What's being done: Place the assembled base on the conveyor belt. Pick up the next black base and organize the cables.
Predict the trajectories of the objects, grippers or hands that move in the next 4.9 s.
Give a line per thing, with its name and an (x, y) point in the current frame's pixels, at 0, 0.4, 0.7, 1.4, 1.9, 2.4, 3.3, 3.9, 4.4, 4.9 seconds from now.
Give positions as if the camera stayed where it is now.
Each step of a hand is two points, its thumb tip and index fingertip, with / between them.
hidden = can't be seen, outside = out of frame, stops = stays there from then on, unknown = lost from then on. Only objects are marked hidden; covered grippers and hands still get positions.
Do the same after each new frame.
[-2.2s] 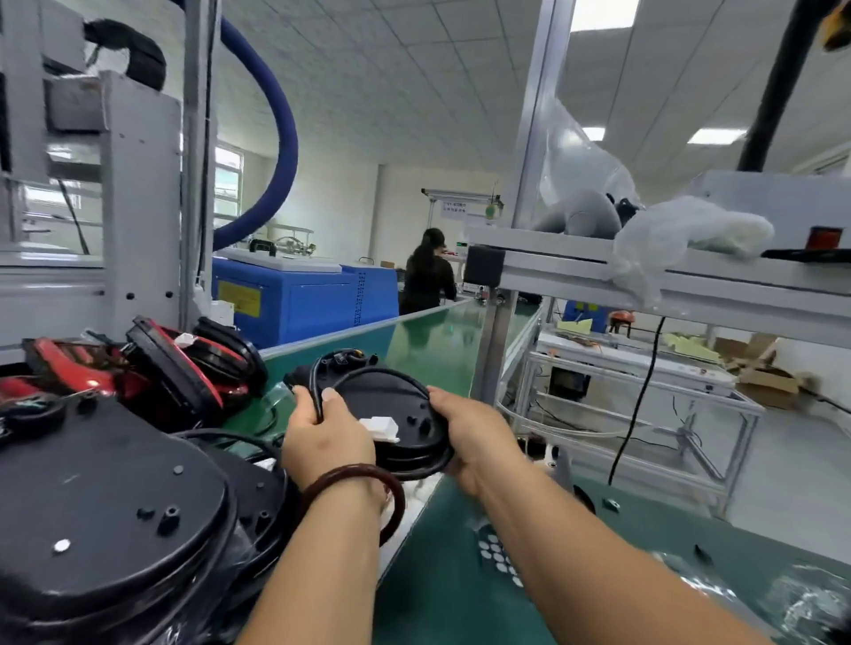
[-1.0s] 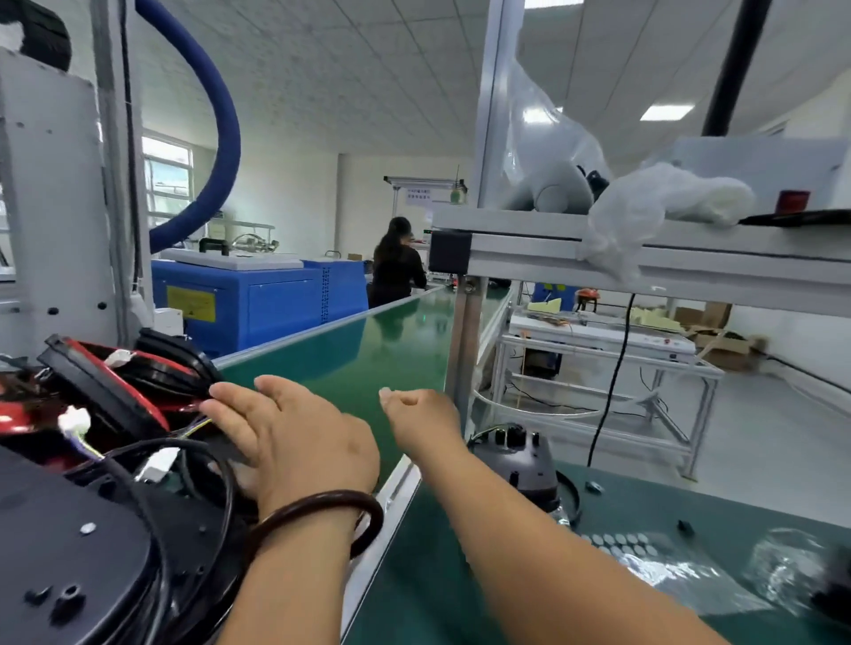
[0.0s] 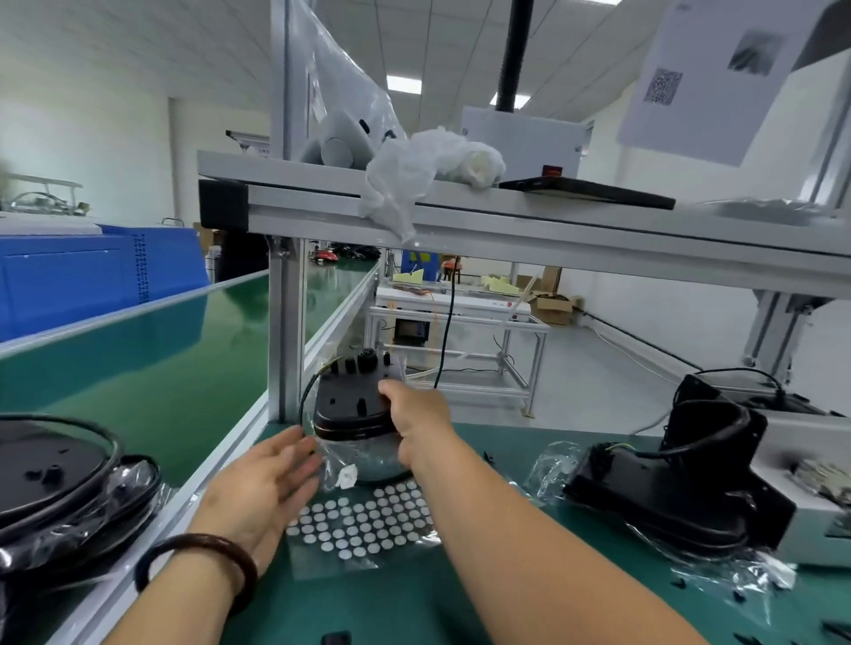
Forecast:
black oval base with cable: (356, 402) (434, 448) (514, 594) outside outside outside outside stops
left hand: (293, 452)/(307, 430) (302, 404)/(364, 446) (355, 410)/(380, 408) (515, 437)/(521, 437) (508, 544)/(483, 574) (564, 621)/(552, 623) (549, 519)/(563, 467) (391, 353)/(375, 332) (589, 356)/(512, 356) (586, 335)/(532, 339)
right hand: (375, 388)/(379, 404) (457, 427)/(454, 434) (542, 558)/(550, 481) outside (627, 596)/(592, 564) outside/(583, 642) (603, 292)/(580, 300) (631, 357)/(625, 360) (675, 317)/(666, 339) (719, 336)/(715, 338)

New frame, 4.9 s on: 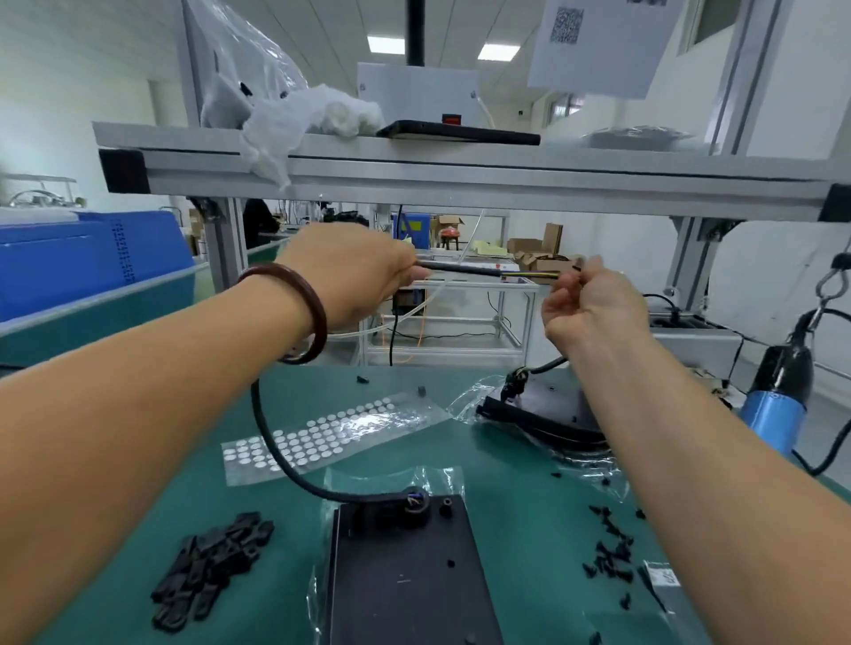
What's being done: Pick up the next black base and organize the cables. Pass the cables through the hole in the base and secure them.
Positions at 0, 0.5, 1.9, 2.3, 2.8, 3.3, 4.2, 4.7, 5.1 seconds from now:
small black cable clamp: hidden hidden (367, 418) (368, 429) (368, 437) (370, 436) (372, 452) stops
left hand: (428, 258)/(398, 269) (395, 511)/(414, 489) (362, 419)/(361, 398) (364, 452)/(373, 416) (361, 457)/(378, 420) (361, 455)/(381, 420) (354, 455)/(375, 449) (366, 456)/(384, 448) (360, 451)/(385, 438)
right hand: (579, 258)/(570, 259) (501, 343)/(485, 360) (368, 431)/(357, 407) (372, 438)/(365, 426) (375, 449)/(368, 435) (370, 453)/(370, 439) (376, 458)/(364, 445) (383, 452)/(376, 435) (384, 454)/(378, 434)

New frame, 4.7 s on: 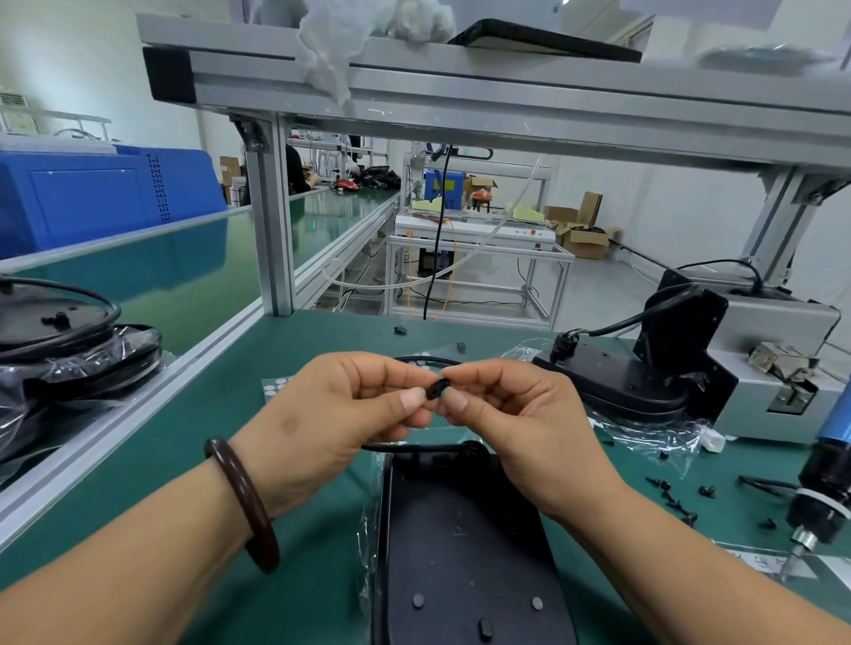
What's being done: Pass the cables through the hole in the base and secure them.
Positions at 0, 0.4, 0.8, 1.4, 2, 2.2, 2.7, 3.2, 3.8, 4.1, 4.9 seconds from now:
small black cable clamp: (437, 388) (436, 389) (428, 391) (451, 437) (445, 441) (442, 447) stops
small black screw: hidden hidden hidden hidden hidden hidden hidden hidden (611, 440) (607, 437) (456, 448)
left hand: (428, 400)/(447, 393) (425, 393)/(449, 383) (425, 403)/(430, 391) (438, 453)/(447, 448) (443, 442)/(442, 429) (439, 438)/(434, 425) (435, 447)/(456, 430) (467, 471)/(468, 448) (451, 493)/(459, 447) (449, 476)/(456, 449) (452, 458)/(444, 419)
right hand: (443, 398)/(441, 378) (445, 400)/(442, 378) (431, 395)/(425, 382) (446, 429)/(449, 429) (446, 440)/(447, 444) (436, 438)/(442, 435) (446, 422)/(450, 434) (450, 453)/(456, 447) (617, 441)/(615, 444) (609, 435)/(614, 443) (454, 445)/(466, 456)

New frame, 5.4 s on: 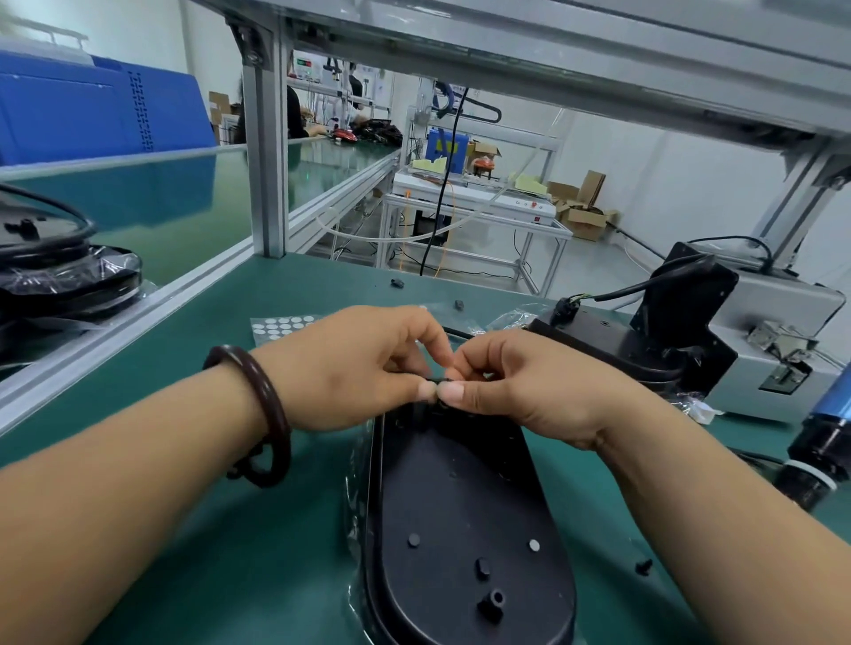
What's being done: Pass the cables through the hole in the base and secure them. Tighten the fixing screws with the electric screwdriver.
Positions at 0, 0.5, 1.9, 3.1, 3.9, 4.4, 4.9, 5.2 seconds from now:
blue and black electric screwdriver: (834, 410) (834, 410) (834, 410) (834, 410) (834, 410) outside outside outside
left hand: (436, 389)/(448, 368) (435, 372)/(442, 383) (423, 383)/(437, 382) (452, 411)/(456, 390) (454, 406)/(458, 388) (458, 405)/(450, 375) (459, 422)/(465, 397) (450, 414)/(457, 388)
right hand: (438, 397)/(452, 404) (432, 394)/(447, 389) (440, 395)/(446, 402) (472, 414)/(437, 417) (807, 222)/(755, 244) outside/(820, 410) (842, 372)/outside outside/(817, 247)

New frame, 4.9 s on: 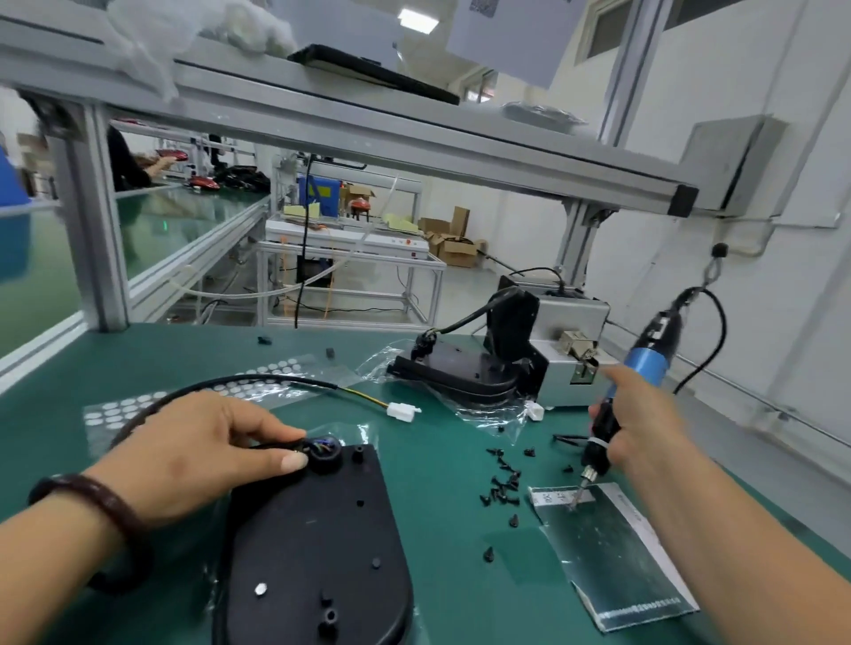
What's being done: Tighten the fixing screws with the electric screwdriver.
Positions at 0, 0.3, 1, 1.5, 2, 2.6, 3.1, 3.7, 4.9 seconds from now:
small black cable clamp: (302, 448) (297, 449) (282, 449) (278, 449) (284, 454) (287, 465) (290, 458) (324, 452) (318, 455)
blue and black electric screwdriver: (641, 375) (559, 316) (320, 273) (322, 277) (306, 277) (292, 286) (311, 274) (420, 206) (586, 376)
left hand: (306, 471)/(312, 446) (303, 465)/(308, 438) (306, 463)/(313, 427) (302, 461)/(313, 426) (303, 471)/(304, 444) (299, 476)/(309, 442) (301, 476)/(305, 448) (338, 471)/(353, 434) (150, 373)/(146, 341)
right hand: (599, 363)/(614, 377) (554, 259)/(545, 286) (311, 247)/(323, 243) (304, 251)/(313, 256) (273, 255)/(296, 259) (273, 272)/(267, 250) (269, 281)/(271, 271) (371, 198)/(381, 191) (573, 351)/(557, 362)

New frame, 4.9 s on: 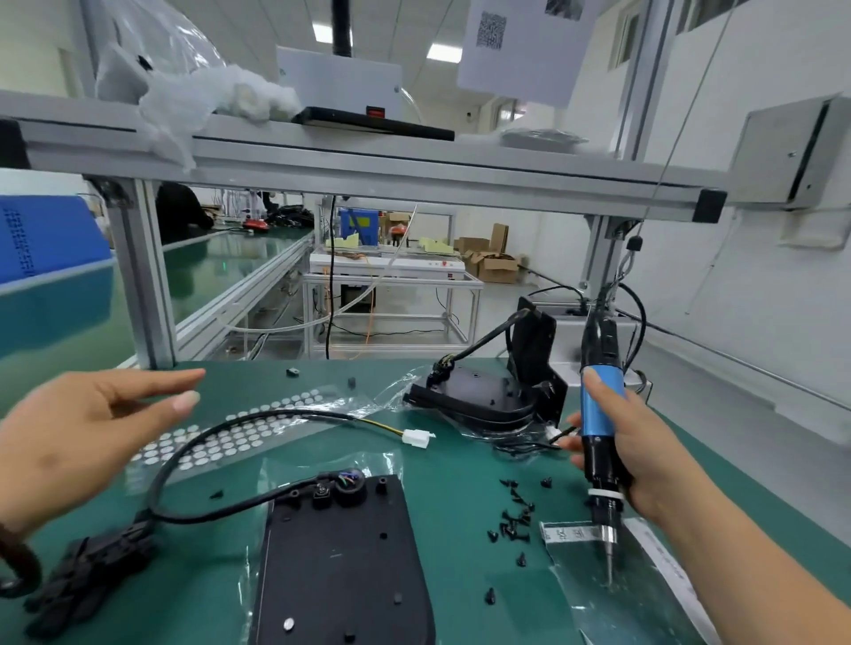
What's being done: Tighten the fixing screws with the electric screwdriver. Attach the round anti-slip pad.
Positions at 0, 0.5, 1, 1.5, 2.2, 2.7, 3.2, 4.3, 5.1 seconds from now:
clear sheet of round pads: (237, 434) (237, 434) (249, 432) (292, 343) (323, 388) (316, 402) (307, 401) (317, 386) (293, 451)
blue and black electric screwdriver: (602, 403) (639, 417) stops
small round black pad: hidden hidden hidden hidden hidden (314, 392) (322, 394) (327, 395) (389, 508)
left hand: (173, 414)/(176, 383) (146, 452)/(172, 417) (185, 451)/(141, 424) (266, 345)/(288, 338) (314, 410)/(311, 358) (323, 418)/(318, 358) (321, 409)/(322, 384) (320, 413)/(306, 371) (234, 436)/(251, 391)
right hand: (584, 377)/(575, 387) (650, 346)/(647, 399) (541, 320)/(565, 278) (328, 356)/(327, 328) (316, 398)/(309, 366) (320, 400)/(316, 394) (325, 399)/(335, 394) (332, 395)/(334, 403) (388, 523)/(408, 514)

